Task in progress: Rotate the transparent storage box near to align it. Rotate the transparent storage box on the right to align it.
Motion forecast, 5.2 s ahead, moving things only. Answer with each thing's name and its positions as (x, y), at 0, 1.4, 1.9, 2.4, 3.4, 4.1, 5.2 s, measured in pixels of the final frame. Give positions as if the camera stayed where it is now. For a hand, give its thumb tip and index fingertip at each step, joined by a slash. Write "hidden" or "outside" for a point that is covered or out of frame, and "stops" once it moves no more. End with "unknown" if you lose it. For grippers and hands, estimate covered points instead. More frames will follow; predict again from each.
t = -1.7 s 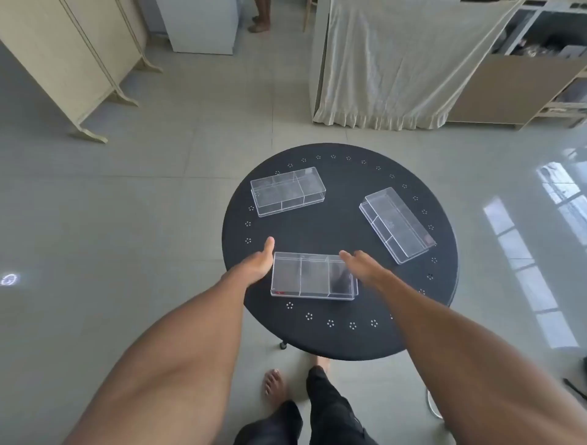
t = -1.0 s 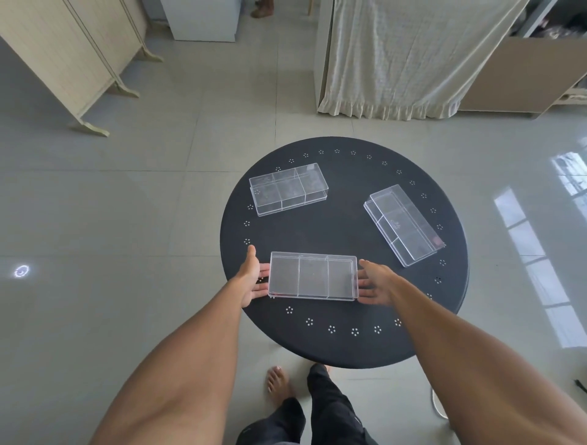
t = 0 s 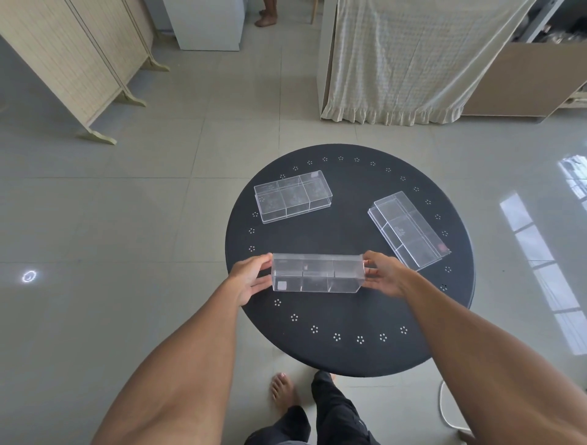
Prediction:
clear plastic compartment box: (409, 231) (409, 231) (409, 231) (409, 231) (406, 230) (406, 223) (399, 225)
left hand: (273, 257)/(273, 260) (272, 262)/(270, 260) (269, 236)/(270, 240) (349, 210)/(348, 211) (386, 184)/(379, 203) (371, 185)/(370, 203) (364, 210)/(357, 206)
right hand: (360, 262)/(357, 265) (351, 269)/(349, 262) (359, 254)/(365, 250) (438, 245)/(430, 244) (436, 249)/(431, 259) (456, 222)/(449, 231) (443, 231)/(437, 232)

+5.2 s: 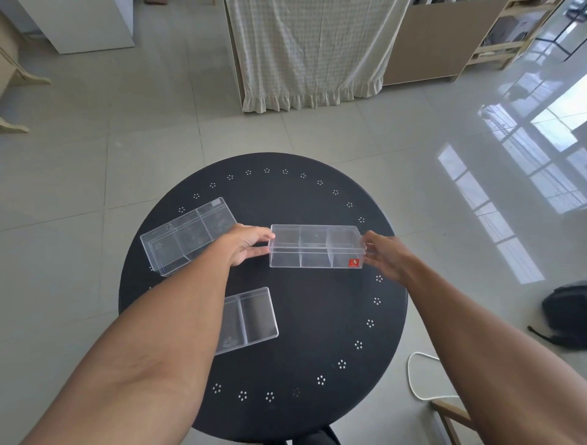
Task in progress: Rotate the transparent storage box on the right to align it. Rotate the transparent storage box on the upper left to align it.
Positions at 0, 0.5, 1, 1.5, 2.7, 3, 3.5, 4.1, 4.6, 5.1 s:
clear plastic compartment box: (190, 236) (190, 236) (190, 236) (190, 236) (193, 226) (196, 231) (198, 230) (200, 234) (189, 227) (179, 221)
left hand: (274, 239)/(269, 233) (278, 249)/(273, 239) (206, 242)/(209, 241) (128, 251)/(135, 259) (135, 223)/(145, 231) (140, 226)/(147, 236) (150, 240)/(148, 241) (151, 239)/(161, 245) (117, 213)/(152, 235) (100, 203)/(138, 229)
right hand: (363, 244)/(358, 245) (362, 249)/(350, 239) (297, 224)/(294, 222) (236, 211)/(236, 218) (231, 193)/(232, 204) (234, 203)/(236, 211) (238, 210)/(239, 212) (235, 210)/(230, 218) (228, 201)/(218, 213) (221, 194)/(209, 207)

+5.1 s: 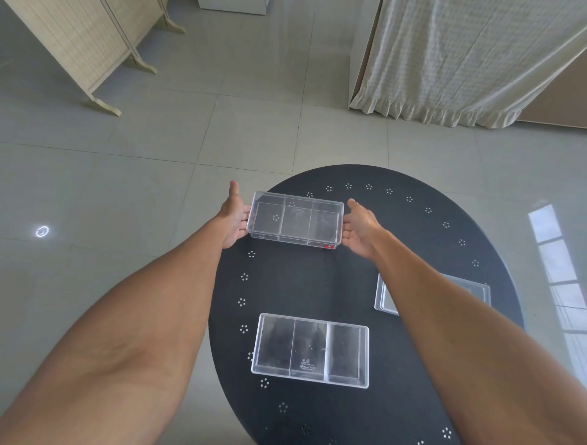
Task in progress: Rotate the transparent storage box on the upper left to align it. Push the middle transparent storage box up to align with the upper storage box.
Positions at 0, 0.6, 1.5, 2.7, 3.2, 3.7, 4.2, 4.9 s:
clear plastic compartment box: (433, 296) (433, 296) (433, 296) (378, 290) (302, 281) (287, 269) stops
left hand: (234, 180)/(251, 211) (237, 198)/(247, 215) (325, 246)/(323, 262) (328, 253)/(326, 271) (247, 248)/(257, 264) (234, 236)/(247, 253) (237, 232)/(250, 249) (226, 257)/(237, 275)
right hand: (348, 207)/(331, 217) (351, 212)/(340, 225) (461, 275)/(464, 294) (442, 281)/(420, 289) (362, 269)/(343, 275) (346, 261)/(329, 266) (346, 257)/(328, 262) (370, 276)/(359, 289)

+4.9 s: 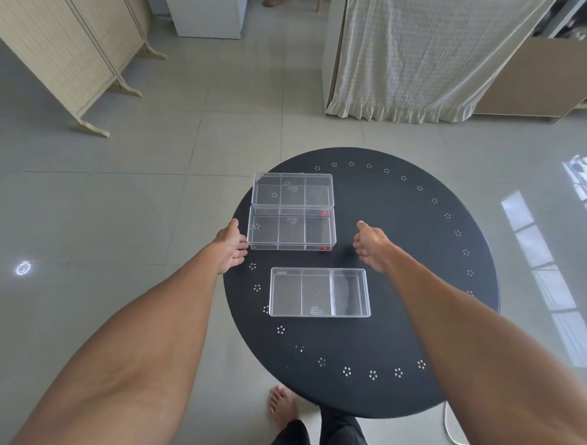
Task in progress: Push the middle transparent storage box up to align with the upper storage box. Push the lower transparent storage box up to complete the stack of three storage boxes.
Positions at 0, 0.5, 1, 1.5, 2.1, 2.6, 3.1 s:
clear plastic compartment box: (319, 293) (319, 295) (296, 291) (290, 273) (289, 267) stops
left hand: (237, 222)/(246, 243) (255, 261)/(262, 283) (238, 265)/(248, 285) (232, 245)/(244, 266) (232, 240)/(243, 261) stops
right hand: (361, 226)/(353, 242) (374, 287)/(364, 290) (352, 287)/(336, 293) (339, 266)/(327, 271) (331, 257)/(326, 263) stops

